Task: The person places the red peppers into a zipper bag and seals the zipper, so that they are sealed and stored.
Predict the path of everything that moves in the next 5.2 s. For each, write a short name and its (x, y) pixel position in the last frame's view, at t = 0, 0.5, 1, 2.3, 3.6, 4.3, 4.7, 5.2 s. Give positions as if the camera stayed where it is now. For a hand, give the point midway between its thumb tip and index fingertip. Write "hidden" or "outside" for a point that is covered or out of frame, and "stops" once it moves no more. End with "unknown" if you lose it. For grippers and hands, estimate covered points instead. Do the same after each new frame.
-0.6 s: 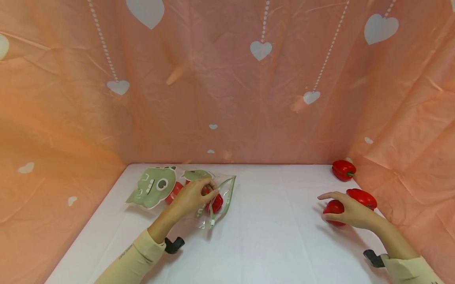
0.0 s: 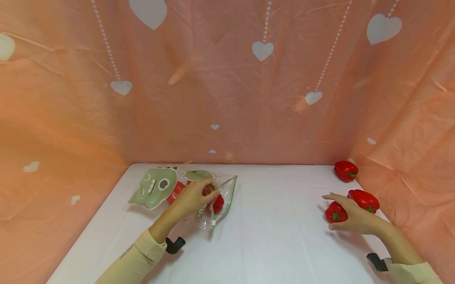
red bell pepper: (337, 214) (335, 216) (331, 211) (306, 201) (272, 198) (256, 199) (249, 199) (242, 201)
right hand: (325, 213) (328, 214) (327, 213) (300, 201) (269, 199) (255, 202) (248, 202) (243, 204)

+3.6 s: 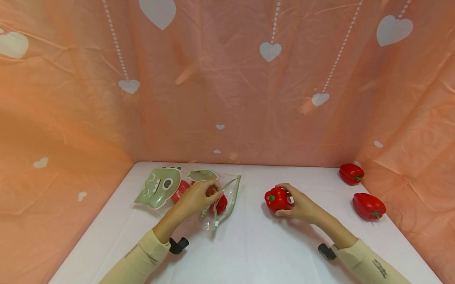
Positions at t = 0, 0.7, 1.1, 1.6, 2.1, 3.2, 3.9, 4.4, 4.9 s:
red bell pepper: (279, 200) (262, 200) (255, 200) (247, 202) (242, 202) (232, 202) (240, 204) (234, 203) (230, 204)
right hand: (274, 201) (260, 203) (253, 203) (247, 204) (241, 204) (236, 204) (243, 206) (238, 207) (233, 207)

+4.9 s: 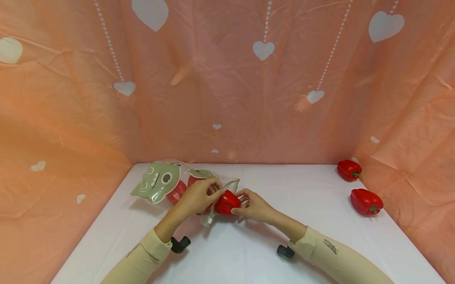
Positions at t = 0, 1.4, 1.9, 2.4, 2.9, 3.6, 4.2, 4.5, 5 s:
red bell pepper: (227, 203) (224, 189) (222, 186) (219, 184) (217, 183) stops
left hand: (220, 193) (219, 193) (219, 193) (219, 193) (218, 194) (215, 197) stops
right hand: (231, 206) (228, 193) (226, 190) (224, 189) (222, 188) (230, 191) (246, 190) (255, 189) (272, 189)

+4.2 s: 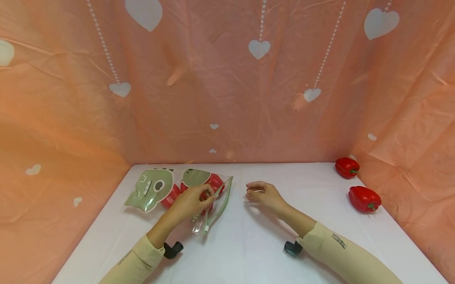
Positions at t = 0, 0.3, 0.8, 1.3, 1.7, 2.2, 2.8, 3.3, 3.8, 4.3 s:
right hand: (244, 190) (253, 189) (271, 188) (293, 186) (313, 184) (336, 181) (355, 187) (361, 191) (362, 195) (361, 195)

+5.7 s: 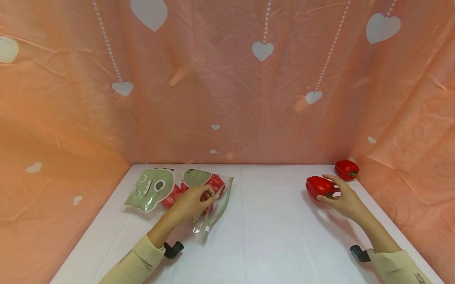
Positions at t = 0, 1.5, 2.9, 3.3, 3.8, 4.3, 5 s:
red bell pepper: (321, 189) (270, 191) (229, 206) (227, 205) (223, 207) (221, 206) (217, 204)
right hand: (318, 188) (272, 191) (232, 204) (231, 206) (229, 207) (226, 208) (221, 205)

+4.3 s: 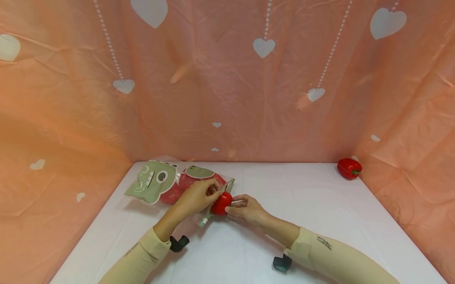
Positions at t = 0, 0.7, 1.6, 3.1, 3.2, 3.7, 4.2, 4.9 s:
red bell pepper: (221, 204) (218, 202) (215, 201) (211, 200) stops
left hand: (219, 194) (219, 192) (218, 192) (213, 193) (212, 193) (211, 195) (210, 197) (211, 200)
right hand: (227, 206) (222, 203) (217, 202) (211, 206) (212, 206) (218, 206) (231, 201) (259, 190)

